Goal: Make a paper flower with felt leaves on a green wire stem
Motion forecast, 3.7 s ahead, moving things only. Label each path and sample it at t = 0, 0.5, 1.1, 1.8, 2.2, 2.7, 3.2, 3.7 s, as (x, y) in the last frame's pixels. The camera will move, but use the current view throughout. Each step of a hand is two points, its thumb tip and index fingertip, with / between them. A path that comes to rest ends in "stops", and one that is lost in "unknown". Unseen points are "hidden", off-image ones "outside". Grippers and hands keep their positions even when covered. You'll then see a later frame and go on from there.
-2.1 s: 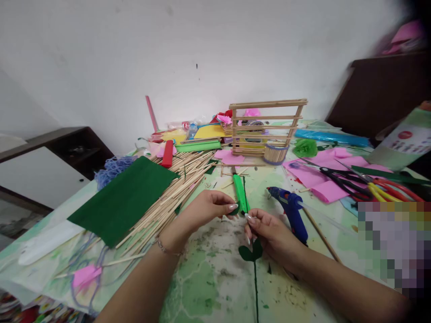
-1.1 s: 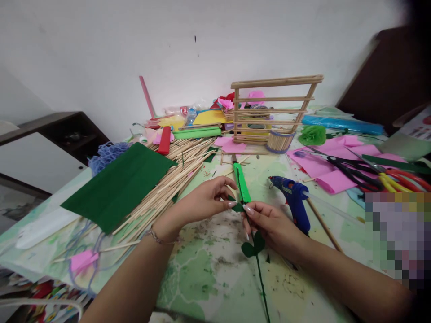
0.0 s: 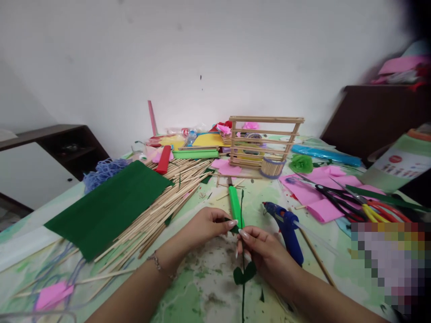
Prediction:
small green felt leaf: (235, 230) (237, 230) (234, 230) (239, 229) (239, 232) (239, 235) (235, 232) (209, 217)
left hand: (242, 226)/(234, 230) (245, 225)/(228, 231) (240, 211)/(227, 229) (242, 223)/(232, 230) (241, 228)/(229, 232) (240, 230)/(230, 235) (238, 218)/(228, 232) (221, 208)/(214, 222)

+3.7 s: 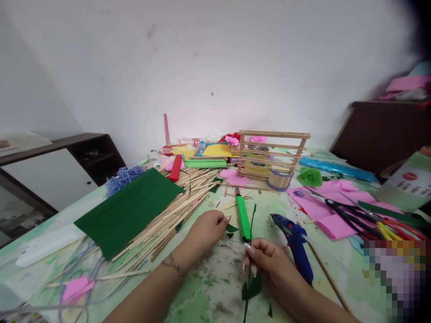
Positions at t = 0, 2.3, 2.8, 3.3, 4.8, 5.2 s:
pink paper square: hidden (243, 150) (257, 165) (320, 185) (332, 169) (338, 171)
left hand: (230, 217)/(222, 230) (222, 136)/(215, 129) (237, 148)/(235, 141) (298, 142)/(278, 152) (332, 159)/(325, 167) (342, 155)/(329, 173)

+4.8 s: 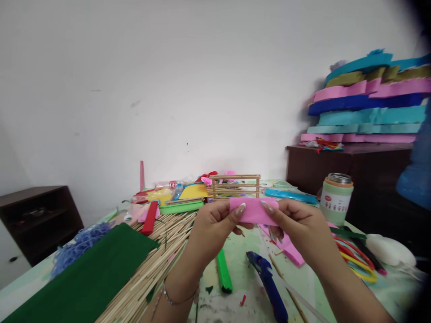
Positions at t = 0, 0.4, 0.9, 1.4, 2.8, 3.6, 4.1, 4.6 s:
pink paper square: (254, 212) (255, 213) (258, 217) (256, 216) (261, 237) (257, 213) (261, 213) (257, 215)
left hand: (249, 207)/(253, 210) (250, 205)/(252, 215) (251, 206)/(254, 217) (239, 202)/(244, 217) (248, 214)/(243, 236) (255, 216)/(253, 207) (253, 219)/(255, 210) (264, 223)/(259, 218)
right hand: (263, 206)/(271, 225) (265, 205)/(276, 231) (266, 205)/(265, 215) (267, 208)/(259, 199) (269, 240)/(255, 240) (262, 214)/(264, 219) (264, 208)/(275, 199) (261, 213)/(271, 197)

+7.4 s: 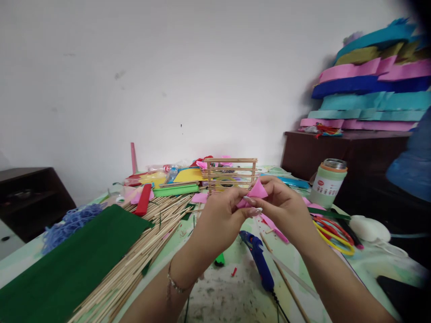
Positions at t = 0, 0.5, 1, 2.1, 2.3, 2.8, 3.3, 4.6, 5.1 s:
pink paper square: (255, 193) (253, 200) (262, 192) (242, 185) (246, 193) (247, 194) (255, 194) stops
left hand: (257, 211)/(259, 200) (253, 215)/(246, 196) (255, 198)/(261, 197) (241, 182)/(237, 177) (243, 186)/(238, 180) (259, 203)/(254, 185) (263, 204)/(259, 190) (258, 196)/(261, 188) (260, 202)/(256, 187)
right hand: (248, 199)/(258, 199) (250, 197)/(261, 209) (260, 187)/(264, 197) (254, 199)/(254, 192) (258, 201)/(253, 206) (256, 197)/(257, 199) (260, 188)/(262, 190) (257, 190)/(260, 189) (279, 176)/(275, 174)

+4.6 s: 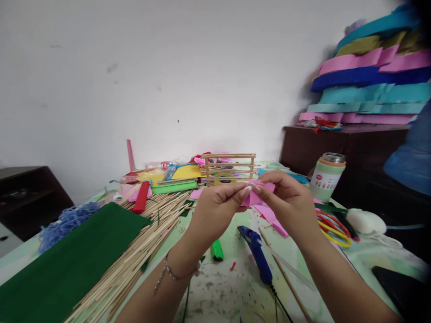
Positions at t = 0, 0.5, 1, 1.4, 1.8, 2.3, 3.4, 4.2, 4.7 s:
pink paper square: (256, 191) (254, 191) (258, 195) (257, 196) (260, 199) (263, 197) (249, 186) (251, 195) (256, 203)
left hand: (257, 191)/(259, 183) (259, 197)/(254, 182) (265, 201)/(261, 184) (267, 206)/(261, 186) (271, 208)/(265, 194) (269, 209)/(268, 212) (260, 194)/(257, 206) (254, 202)/(256, 228) (258, 210)/(259, 234)
right hand: (255, 185)/(258, 184) (277, 170)/(273, 168) (257, 186)/(252, 188) (254, 185)/(252, 190) (252, 188)/(250, 190) (257, 182)/(257, 192) (254, 187)/(257, 207) (261, 223)/(267, 181) (268, 219)/(261, 217)

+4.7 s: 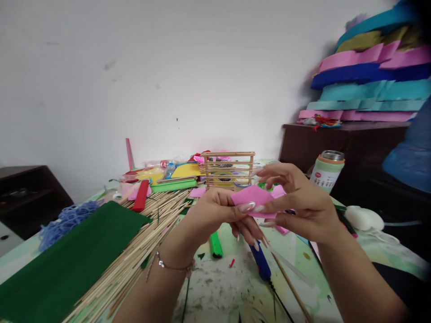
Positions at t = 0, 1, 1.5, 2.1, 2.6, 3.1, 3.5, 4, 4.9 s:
pink paper square: (255, 200) (254, 189) (256, 191) (256, 190) (258, 187) (259, 187) (255, 184) (263, 184) (266, 186)
left hand: (256, 207)/(257, 231) (269, 194)/(269, 197) (274, 209)/(273, 202) (275, 202)/(271, 204) (270, 195)/(274, 193) (271, 195)/(272, 199) (262, 190)/(261, 200) (257, 195)/(264, 189) (265, 188)/(267, 203)
right hand: (266, 216)/(259, 214) (256, 187)/(260, 194) (255, 184)/(260, 192) (256, 184)/(265, 194) (257, 180)/(267, 177) (258, 181)/(250, 191) (263, 177)/(252, 192) (258, 180)/(253, 189) (261, 182)/(254, 186)

